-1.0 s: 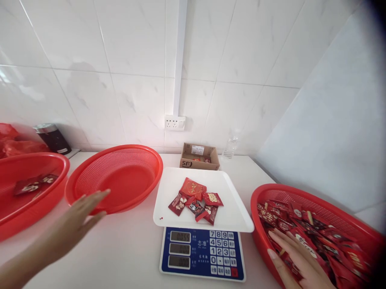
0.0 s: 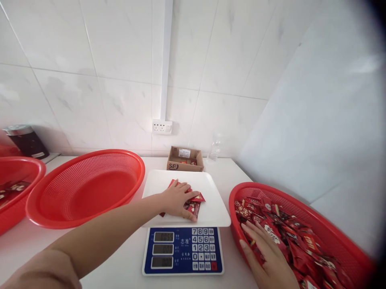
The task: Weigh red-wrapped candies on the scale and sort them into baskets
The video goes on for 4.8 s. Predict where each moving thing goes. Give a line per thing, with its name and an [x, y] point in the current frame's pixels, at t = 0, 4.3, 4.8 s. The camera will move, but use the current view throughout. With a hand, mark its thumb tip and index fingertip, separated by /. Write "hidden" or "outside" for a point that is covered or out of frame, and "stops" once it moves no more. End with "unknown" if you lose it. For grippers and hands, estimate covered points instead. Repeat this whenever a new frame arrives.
bunch of red-wrapped candies: [184, 201] [103, 196] [103, 196]
right hand: [243, 241]/[241, 225] [255, 216]/[249, 205] [241, 212]/[237, 205]

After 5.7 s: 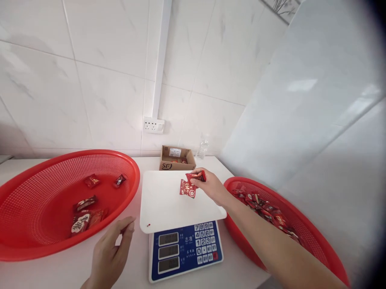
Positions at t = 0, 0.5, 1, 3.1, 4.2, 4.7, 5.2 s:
large red packet with gold and white pattern: [188, 189] [169, 199] [168, 208] stops
small red candy with dark label: [195, 177] [179, 196] [188, 207] [193, 206] stops
small red packet with white oval logo: hidden hidden hidden hidden [255, 186] [262, 192] [233, 183]
right hand: [192, 180]/[192, 176] [175, 198]/[174, 195] [188, 202]/[184, 192] [243, 185]/[244, 187] [247, 192]/[243, 184] [259, 195]/[259, 197] [238, 181]/[239, 185]

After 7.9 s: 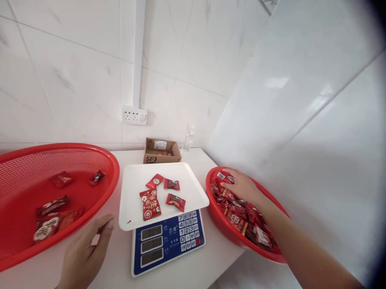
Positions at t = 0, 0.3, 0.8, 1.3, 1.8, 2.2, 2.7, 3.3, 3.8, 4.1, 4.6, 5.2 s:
small red candy with dark label: [176, 202] [176, 202] [176, 202] [176, 202] [176, 202] [176, 202] [176, 202] [176, 202] [176, 202] [176, 202] [185, 205] [176, 189]
small red and black candy: [172, 184] [172, 184] [172, 184] [172, 184] [172, 184] [172, 184] [172, 184] [175, 186] [162, 184] [123, 255] [75, 285] outside
red packet with barcode: [224, 177] [181, 184] [158, 190] [158, 190] [165, 197] stops
right hand: [223, 183]/[221, 171] [182, 193]/[177, 177] [169, 187]/[160, 184] [175, 191]/[165, 188] [232, 201]/[231, 187] [208, 243]/[207, 225] [210, 237]/[207, 223] [209, 237]/[206, 224] [211, 240]/[207, 227] [209, 243]/[205, 229] [190, 206]/[183, 201] [181, 183]/[173, 180]

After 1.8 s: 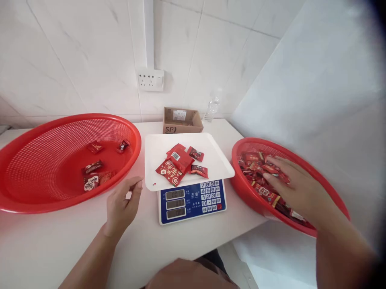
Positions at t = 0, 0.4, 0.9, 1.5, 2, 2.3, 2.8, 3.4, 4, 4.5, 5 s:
small red candy with dark label: [199, 170] [199, 170] [199, 170] [199, 170] [199, 170] [199, 170] [202, 173] [197, 157] [194, 155] [191, 152] [191, 152]
small red and black candy: [195, 153] [195, 153] [195, 153] [197, 155] [184, 151] [152, 208] [117, 224] [102, 231] [101, 233] [175, 257] [191, 246]
left hand: [139, 184]/[140, 180] [141, 182]/[140, 176] [194, 169]/[191, 156] [200, 156]/[203, 152] [200, 157]/[200, 144] [168, 207]/[167, 201] [134, 227]/[132, 216] [114, 229]/[113, 223] [113, 236]/[110, 226] [180, 270]/[191, 238] [200, 264]/[197, 230]
right hand: [266, 172]/[265, 158] [232, 208]/[231, 193] [232, 203]/[229, 191] [231, 203]/[227, 192] [234, 206]/[230, 195] [232, 208]/[228, 196] [213, 174]/[206, 169] [203, 152]/[195, 149] [167, 175]/[168, 154] [192, 248]/[189, 246] [198, 250]/[197, 265]

